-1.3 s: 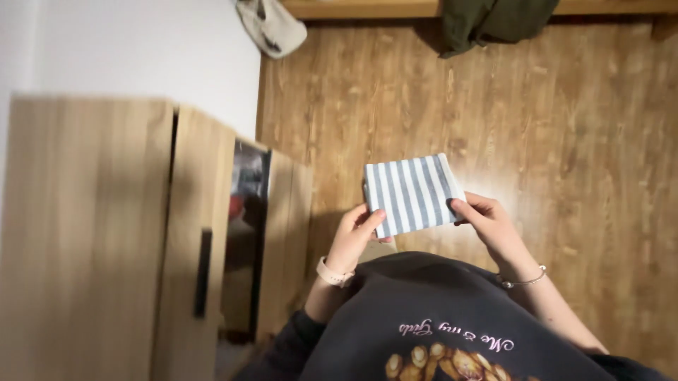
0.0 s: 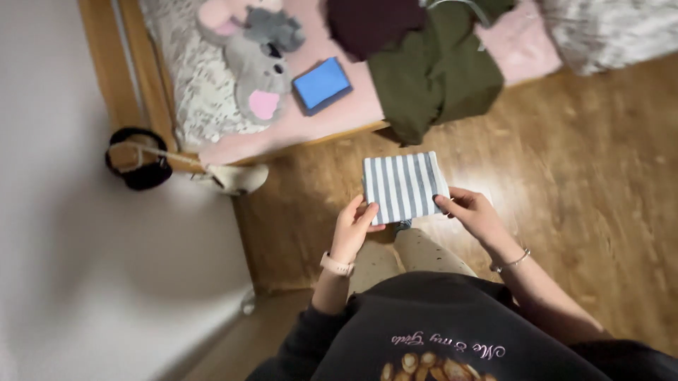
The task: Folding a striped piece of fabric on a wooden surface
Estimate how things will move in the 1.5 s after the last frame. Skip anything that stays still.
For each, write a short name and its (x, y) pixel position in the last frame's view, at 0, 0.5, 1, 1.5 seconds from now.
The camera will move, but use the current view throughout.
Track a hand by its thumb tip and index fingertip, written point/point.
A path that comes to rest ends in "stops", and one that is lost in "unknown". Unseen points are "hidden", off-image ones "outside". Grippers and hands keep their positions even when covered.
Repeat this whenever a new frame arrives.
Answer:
folded grey and white striped cloth: (405, 187) (344, 110) (326, 89) (319, 82)
left hand: (377, 202)/(366, 194) (330, 124)/(318, 120) (316, 108)/(308, 107) (313, 81)/(311, 72)
right hand: (437, 200)/(435, 200) (366, 113)/(368, 110) (342, 88)/(346, 85) (323, 91)/(311, 80)

